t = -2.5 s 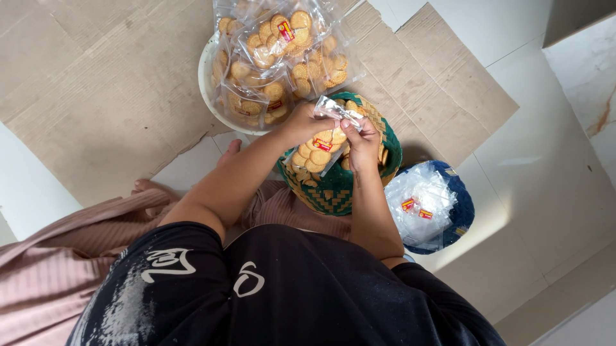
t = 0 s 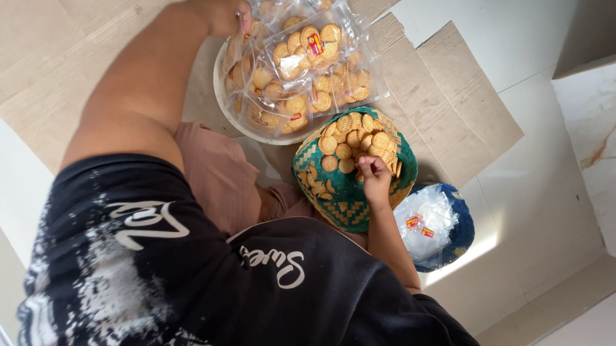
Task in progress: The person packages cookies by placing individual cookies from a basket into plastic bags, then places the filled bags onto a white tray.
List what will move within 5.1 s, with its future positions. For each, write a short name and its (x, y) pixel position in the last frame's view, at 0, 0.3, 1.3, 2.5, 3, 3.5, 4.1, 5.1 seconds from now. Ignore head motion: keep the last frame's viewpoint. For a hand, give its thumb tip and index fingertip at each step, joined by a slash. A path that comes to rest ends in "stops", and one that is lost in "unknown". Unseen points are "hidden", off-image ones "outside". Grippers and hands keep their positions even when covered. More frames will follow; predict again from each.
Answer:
clear plastic bag filled with cookies: (241, 60) (248, 65) (261, 47) (247, 51) (240, 55) (265, 56) (190, 21) (167, 18)
empty clear plastic bag with red label: hidden hidden hidden hidden (424, 199) (452, 190) (443, 183) (385, 174)
left hand: (234, 27)/(245, 32) (234, 35)/(258, 36) (264, 17)/(247, 2) (240, 25)/(236, 32) (251, 63)/(229, 54) (254, 58)/(242, 30) (243, 71)/(249, 65) (206, 42)/outside
right hand: (362, 160)/(361, 161) (345, 173)/(345, 173) (439, 197)/(451, 191) (407, 211)/(440, 200) (444, 207)/(443, 195) (452, 214)/(464, 205) (448, 203)/(458, 195) (393, 197)/(394, 197)

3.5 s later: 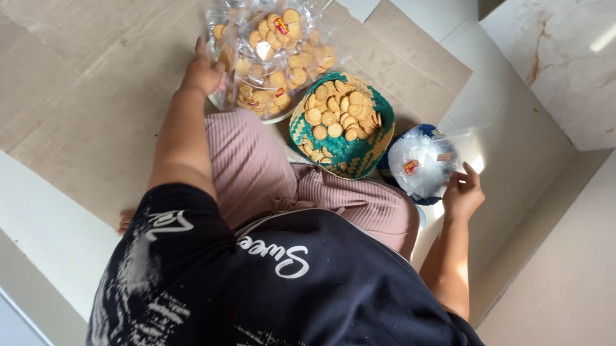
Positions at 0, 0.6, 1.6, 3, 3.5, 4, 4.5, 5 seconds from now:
clear plastic bag filled with cookies: (226, 62) (136, 45) (110, 47) (209, 48) (236, 54) (224, 52) (234, 70) (251, 74)
empty clear plastic bag with red label: (450, 154) (440, 150) (380, 153) (374, 144) (378, 141) (377, 142) (375, 143) (388, 133)
left hand: (216, 68)/(195, 41) (208, 83)/(212, 75) (161, 62)/(142, 16) (235, 66)/(189, 34) (246, 75)/(222, 38) (236, 70)/(210, 33) (232, 84)/(229, 81) (293, 111)/(298, 102)
right hand: (455, 177)/(465, 166) (450, 169)/(458, 160) (393, 175)/(394, 175) (385, 163)/(385, 164) (389, 161)/(390, 161) (390, 162)/(390, 162) (389, 161)/(388, 163) (400, 159)/(397, 163)

